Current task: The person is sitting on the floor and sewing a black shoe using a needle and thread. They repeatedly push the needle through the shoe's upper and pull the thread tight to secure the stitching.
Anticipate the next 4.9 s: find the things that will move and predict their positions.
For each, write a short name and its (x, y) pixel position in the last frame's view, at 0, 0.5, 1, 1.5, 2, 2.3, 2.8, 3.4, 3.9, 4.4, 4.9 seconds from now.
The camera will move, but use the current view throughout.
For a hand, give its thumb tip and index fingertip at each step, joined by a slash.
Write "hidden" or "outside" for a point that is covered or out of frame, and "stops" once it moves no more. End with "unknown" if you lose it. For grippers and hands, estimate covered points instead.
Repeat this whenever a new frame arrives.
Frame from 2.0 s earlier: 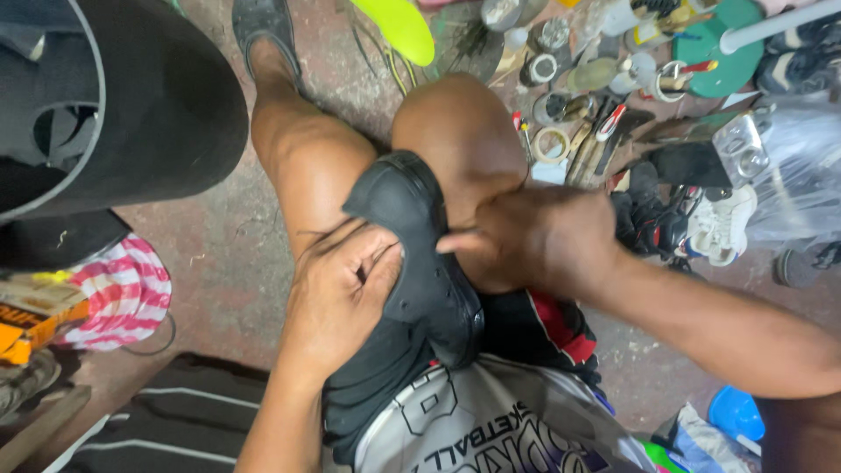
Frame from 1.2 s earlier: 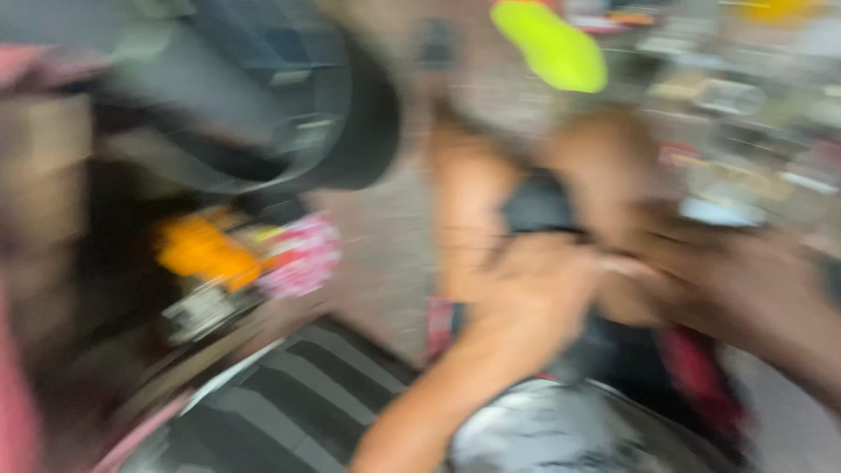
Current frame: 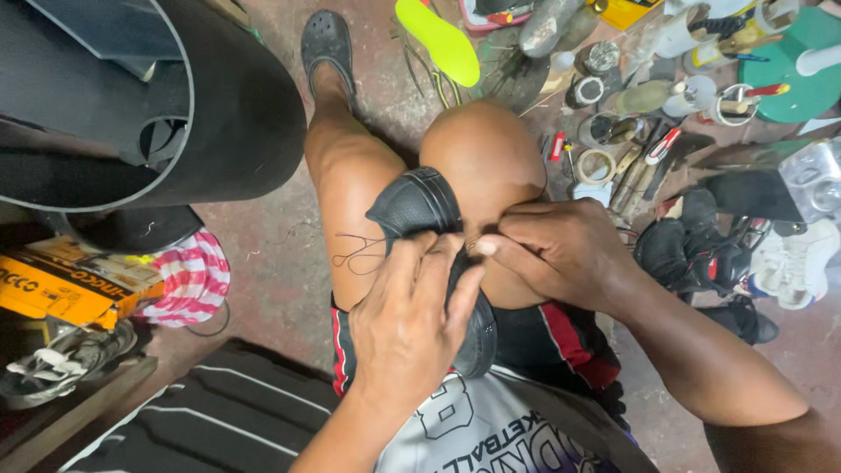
black shoe: (444, 243) (452, 260) (457, 248) (462, 251) (455, 245) (460, 249) (434, 260) (435, 261) (442, 260) (443, 260) (444, 267)
stitching awl needle: (476, 236) hidden hidden hidden hidden hidden (481, 259) (481, 257) (486, 250) hidden hidden
black thread: (357, 252) (364, 247) (464, 246) (482, 268) (506, 218) (539, 196) (532, 213) (536, 204) (546, 200) (546, 187) (511, 178)
left hand: (474, 267)/(454, 240) (458, 260)/(454, 253) (443, 270)/(444, 232) (494, 291)/(450, 184) (498, 277)/(442, 172) (438, 271)/(432, 219) (394, 270)/(363, 293) (394, 261)/(397, 248) (408, 255)/(385, 277) (419, 268)/(416, 257) (419, 275)/(410, 249)
right hand: (485, 247)/(510, 247) (491, 292)/(519, 274) (495, 257)/(502, 239) (508, 229)/(512, 212) (604, 233)/(586, 196) (507, 256)/(494, 210) (432, 293)/(461, 218) (452, 300)/(474, 201) (482, 277)/(492, 237) (490, 245)/(498, 258) (534, 215)/(514, 220)

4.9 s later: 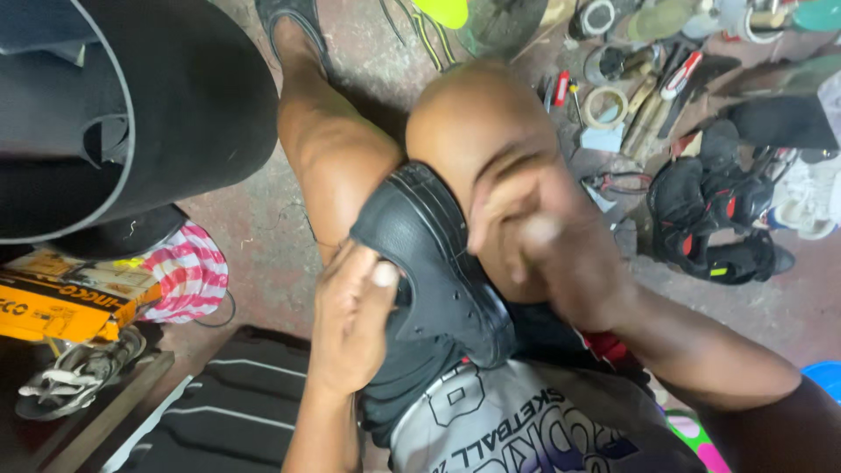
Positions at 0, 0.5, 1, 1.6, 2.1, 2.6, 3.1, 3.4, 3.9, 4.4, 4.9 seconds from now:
stitching awl needle: hidden hidden (466, 257) (458, 248) (447, 240) (458, 254) (475, 251) (475, 247) (458, 247) (453, 253) (480, 217)
black thread: (499, 164) (521, 186) (520, 186) (520, 186) (520, 186) (336, 266) (325, 230) (301, 249) (317, 247) (318, 248) (490, 195)
left hand: (408, 280)/(394, 254) (413, 256)/(398, 267) (414, 258)/(400, 276) (422, 260)/(410, 267) (429, 250)/(407, 271) (249, 283)/(258, 285) (412, 275)/(395, 257) (352, 296)/(364, 296) (407, 255)/(403, 249) (410, 258)/(401, 256) (411, 264)/(409, 261)
right hand: (527, 218)/(505, 220) (589, 234)/(575, 217) (497, 273)/(471, 247) (495, 275)/(470, 242) (489, 278)/(468, 251) (486, 268)/(477, 253) (492, 254)/(479, 240) (492, 253)/(482, 236) (505, 257)/(467, 245) (483, 264)/(480, 253) (478, 243)/(545, 227)

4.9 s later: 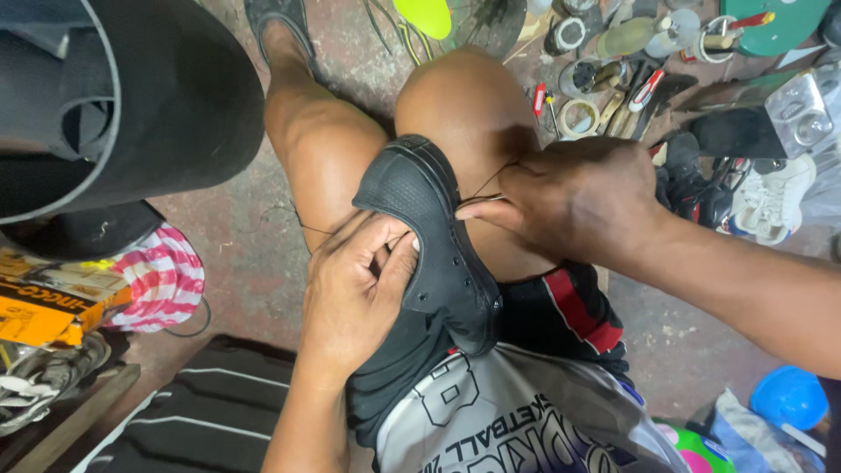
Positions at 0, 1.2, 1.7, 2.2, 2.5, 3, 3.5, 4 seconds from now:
black shoe: (434, 243) (468, 230) (468, 233) (463, 228) (462, 222) (441, 237) (427, 240) (440, 238)
stitching awl needle: (478, 200) hidden hidden hidden hidden (524, 239) (481, 230) hidden
black thread: (486, 184) (341, 221) (507, 235) (498, 173) (509, 182) (530, 161) (325, 238) (535, 161)
left hand: (413, 239)/(411, 236) (445, 232)/(443, 223) (497, 246)/(472, 156) (503, 253)/(437, 150) (504, 246)/(431, 143) (402, 241)/(397, 237) (254, 242)/(256, 258) (412, 239)/(390, 249)
right hand: (476, 225)/(541, 209) (489, 248)/(493, 190) (503, 255)/(506, 236) (727, 91)/(714, 76) (555, 231)/(528, 218) (486, 274)/(493, 188) (432, 265)/(453, 174) (508, 297)/(505, 170)

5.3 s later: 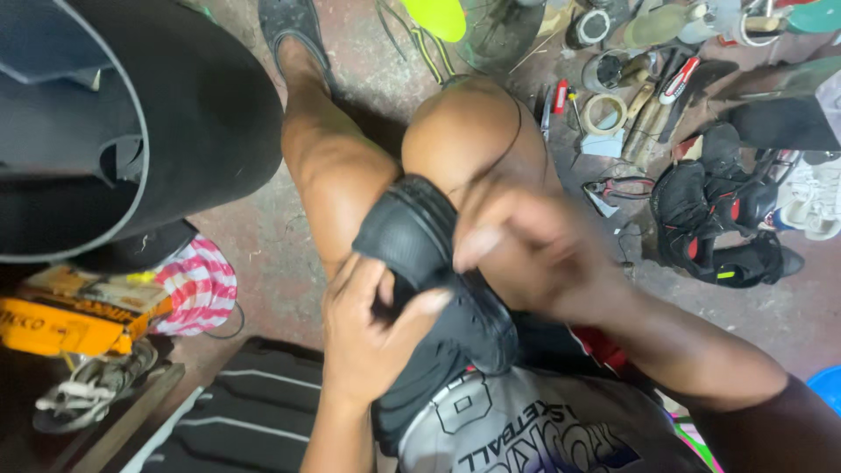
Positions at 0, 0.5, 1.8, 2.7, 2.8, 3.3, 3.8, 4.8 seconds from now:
black shoe: (434, 269) (435, 281) (432, 272) (438, 288) (436, 285) (428, 293) (422, 270) (402, 319)
stitching awl needle: hidden hidden (443, 251) (437, 250) (442, 251) (435, 254) (506, 264) (485, 282)
black thread: (499, 158) (509, 212) (316, 268) (316, 268) (316, 268) (316, 268) (308, 317) (323, 314)
left hand: (425, 278)/(403, 269) (410, 267)/(400, 268) (422, 266)/(398, 282) (418, 257)/(393, 285) (419, 258)/(396, 281) (421, 272)/(390, 290) (447, 379)/(442, 349) (426, 337)/(393, 304)
right hand: (488, 239)/(488, 244) (592, 228)/(563, 215) (486, 285)/(454, 249) (471, 268)/(489, 265) (475, 266)/(482, 261) (478, 280)/(471, 263) (523, 269)/(508, 257) (496, 288)/(478, 268)

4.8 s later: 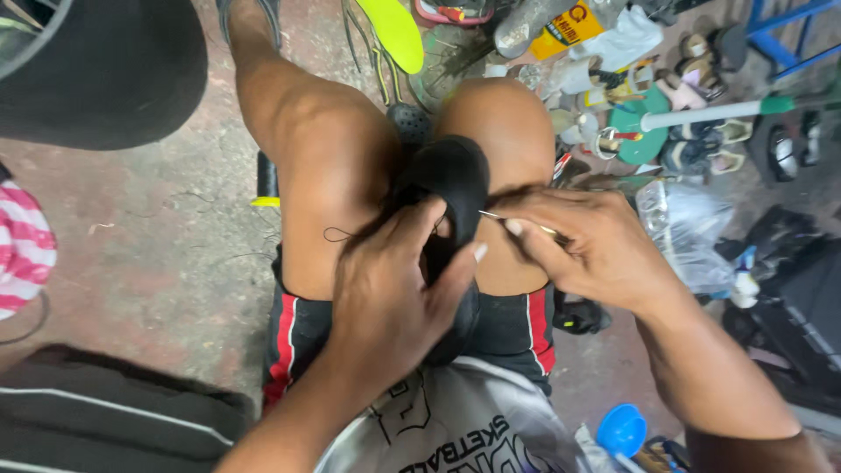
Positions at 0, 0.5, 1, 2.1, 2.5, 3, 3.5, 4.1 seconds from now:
black shoe: (453, 230) (453, 216) (446, 229) (465, 218) (454, 219) (460, 226) (496, 214) (499, 217)
stitching awl needle: (510, 221) (505, 215) (500, 208) (499, 190) (500, 192) (520, 193) (537, 194) (522, 200)
black thread: (342, 235) (350, 236) (351, 223) (540, 149) (527, 154) (510, 176) (490, 201) (474, 209)
left hand: (476, 248)/(446, 215) (459, 217)/(450, 217) (280, 205)/(288, 199) (436, 182)/(436, 170) (424, 202)/(410, 215) (432, 208)/(426, 220) (474, 210)/(472, 190) (471, 188)/(467, 173)
right hand: (521, 224)/(503, 209) (492, 239)/(490, 214) (503, 214)/(503, 201) (508, 206)/(513, 193) (516, 206)/(516, 191) (491, 211)/(537, 198) (537, 208)/(570, 200) (516, 218)/(533, 184)

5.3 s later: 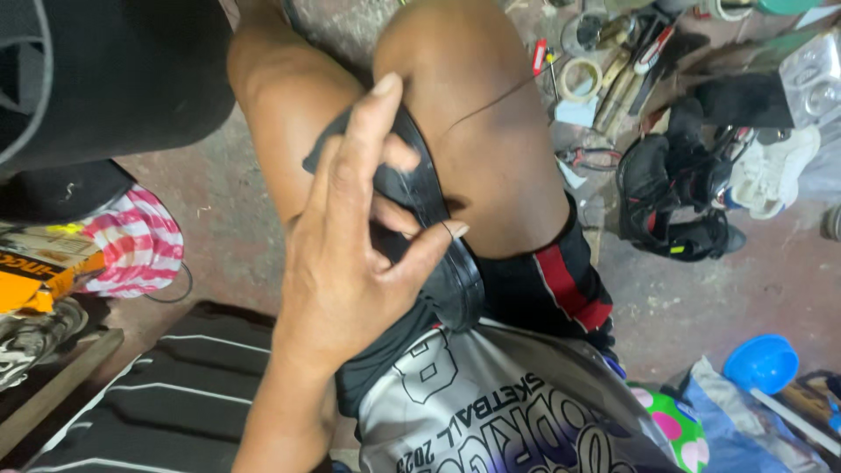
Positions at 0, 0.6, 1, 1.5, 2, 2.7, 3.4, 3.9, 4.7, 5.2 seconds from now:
black shoe: (414, 210) (399, 220) (396, 214) (399, 219) (411, 219) (381, 184) (412, 225) (415, 224) (413, 211) (408, 226)
stitching awl needle: hidden (482, 170) (449, 193) (448, 186) (448, 191) hidden hidden (433, 188) (425, 170) hidden
black thread: (486, 108) (451, 155) (512, 102) (509, 98) (527, 107) (478, 90) (488, 181) (522, 127) stops
left hand: (456, 225)/(377, 88) (312, 219)/(326, 204) (334, 222)/(308, 258) (336, 218)/(337, 204) (363, 205)/(333, 244) (378, 209)/(370, 213) (395, 206)/(385, 198) (394, 204)/(387, 188) (407, 194)/(371, 225) (394, 211)/(367, 224)
right hand: (610, 174)/(600, 140) (485, 186)/(459, 127) (398, 229)/(409, 132) (418, 239)/(420, 108) (444, 231)/(448, 145) (362, 190)/(384, 194) (539, 163)/(519, 151) (473, 204)/(443, 178) (476, 219)/(449, 186) (443, 201)/(437, 190)

